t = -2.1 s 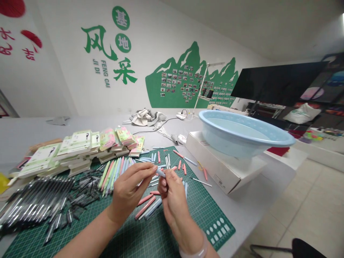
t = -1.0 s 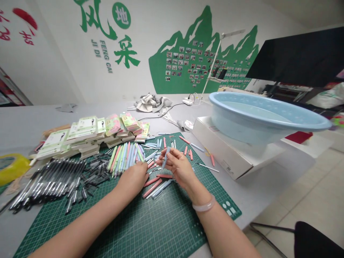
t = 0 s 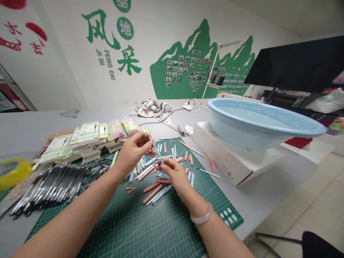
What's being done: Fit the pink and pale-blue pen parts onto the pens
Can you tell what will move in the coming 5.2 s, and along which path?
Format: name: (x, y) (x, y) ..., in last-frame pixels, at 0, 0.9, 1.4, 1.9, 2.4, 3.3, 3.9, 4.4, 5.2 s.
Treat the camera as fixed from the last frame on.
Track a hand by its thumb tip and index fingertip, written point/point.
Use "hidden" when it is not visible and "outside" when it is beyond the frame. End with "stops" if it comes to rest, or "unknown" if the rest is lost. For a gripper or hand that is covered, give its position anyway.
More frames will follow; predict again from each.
pale-blue pen barrel: (162, 165) (161, 167) (173, 160) (180, 157) (181, 156) (185, 155) (187, 153) (181, 155) (180, 156)
white pen refill: hidden hidden hidden hidden hidden hidden (145, 156) (146, 146) hidden
left hand: (155, 142)/(153, 143) (160, 154)/(158, 154) (149, 159)/(148, 160) (146, 174)/(147, 176) (146, 165)/(146, 167) (147, 165)/(147, 166) (143, 158)/(142, 160) (151, 143)/(149, 144) (153, 153)/(152, 154)
right hand: (162, 165)/(158, 163) (161, 166)/(155, 166) (172, 158)/(169, 156) (180, 153)/(176, 151) (181, 152)/(177, 150) (185, 150)/(181, 148) (187, 149)/(183, 147) (181, 152)/(177, 150) (179, 153)/(175, 151)

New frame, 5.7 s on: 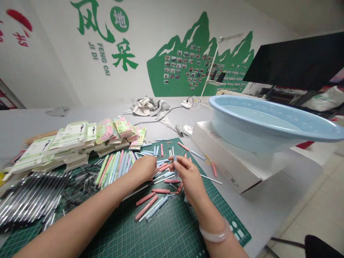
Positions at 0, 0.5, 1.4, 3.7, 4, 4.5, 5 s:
pale-blue pen barrel: (176, 166) (170, 169) (165, 173) hidden hidden hidden hidden
white pen refill with dark tip: hidden (162, 147) (160, 157) hidden (164, 156) (161, 158) (162, 158)
left hand: (157, 167)/(155, 169) (162, 141)/(160, 142) (163, 157)/(164, 157) (175, 166)/(175, 166) (157, 148)/(157, 144) (156, 148)/(156, 144) (159, 151)/(159, 146)
right hand: (175, 162)/(170, 158) (168, 167)/(164, 163) (165, 170)/(160, 170) unknown

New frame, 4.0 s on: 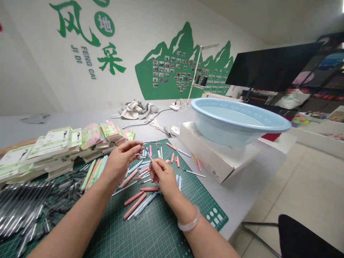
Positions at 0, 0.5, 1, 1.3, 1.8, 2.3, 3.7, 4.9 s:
left hand: (142, 148)/(142, 144) (140, 147)/(141, 144) (143, 150)/(144, 146) (143, 152)/(145, 145) (135, 166)/(135, 166) (136, 157)/(137, 155) (149, 157)/(150, 157) (145, 156)/(145, 156)
right hand: (154, 162)/(150, 169) (151, 164)/(148, 170) (151, 164)/(148, 170) (152, 163)/(149, 170) (157, 160)/(153, 166) (155, 161)/(152, 168) (148, 168)/(150, 168) (148, 167)/(144, 169)

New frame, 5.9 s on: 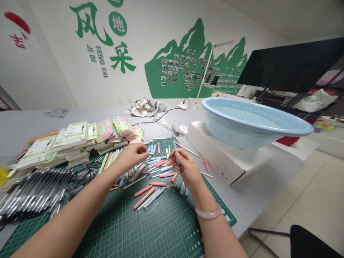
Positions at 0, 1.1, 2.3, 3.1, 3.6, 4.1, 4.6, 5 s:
white pen refill with dark tip: (175, 146) (181, 139) (160, 152) hidden hidden hidden (160, 156) (165, 148)
pale-blue pen cap: hidden hidden (148, 137) (157, 148) (161, 151) (160, 150) (144, 130) (147, 153)
left hand: (149, 153)/(147, 153) (146, 150)/(148, 148) (148, 133)/(151, 136) (159, 142)/(158, 149) (163, 150)/(163, 154) (163, 147)/(161, 154) (145, 127)/(147, 130) (150, 153)/(143, 158)
right hand: (175, 153)/(171, 157) (183, 149)/(179, 151) (163, 159)/(160, 163) (163, 159)/(161, 162) (161, 160)/(165, 162) (161, 161)/(162, 160) (160, 161)/(158, 162) (166, 156)/(164, 160)

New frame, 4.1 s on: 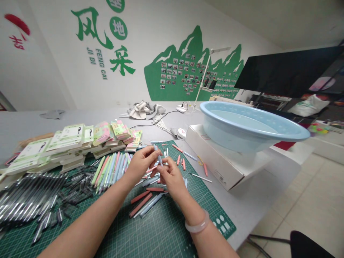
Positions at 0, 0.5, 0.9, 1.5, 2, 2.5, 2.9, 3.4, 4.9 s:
white pen refill with dark tip: hidden (158, 160) (164, 153) (169, 152) (162, 156) (159, 157) hidden hidden (156, 161)
pale-blue pen cap: (158, 154) (142, 134) (145, 157) hidden hidden hidden hidden hidden hidden
pale-blue pen cap: hidden hidden hidden hidden (145, 140) (149, 144) (158, 155) (157, 158) hidden
left hand: (161, 152)/(160, 158) (143, 131)/(146, 134) (148, 157)/(141, 162) (146, 147)/(147, 148) (148, 141)/(147, 140) (153, 146)/(152, 145) (161, 156)/(160, 157) (160, 159)/(159, 160) (156, 155)/(157, 157)
right hand: (159, 166)/(160, 165) (158, 166)/(156, 167) (164, 161)/(162, 164) (168, 158)/(166, 161) (163, 162)/(160, 166) (161, 164)/(158, 166) (159, 166)/(162, 164) (158, 167)/(161, 168) (156, 167)/(153, 169)

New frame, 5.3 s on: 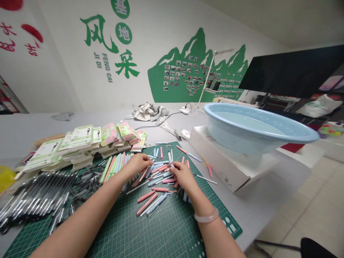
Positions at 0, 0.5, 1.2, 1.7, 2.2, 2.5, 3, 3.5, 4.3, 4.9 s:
pink pen barrel: hidden hidden hidden hidden hidden (166, 163) (170, 162) (179, 167) (172, 175) (165, 182)
left hand: (154, 161)/(150, 164) (150, 167)/(148, 167) (155, 169)/(156, 168) (153, 168)/(155, 170) (148, 163)/(150, 164) (148, 165)/(150, 165) (149, 174)/(150, 176) (157, 171)/(157, 171) (158, 171)/(158, 170) (162, 174)/(165, 175)
right hand: (170, 167)/(168, 167) (169, 159)/(168, 157) (175, 158)/(175, 157) (176, 166)/(175, 164) (171, 164)/(170, 166) (169, 162)/(166, 162) (174, 159)/(175, 152) (179, 166)/(177, 162) (173, 184)/(171, 185) (167, 175)/(167, 176)

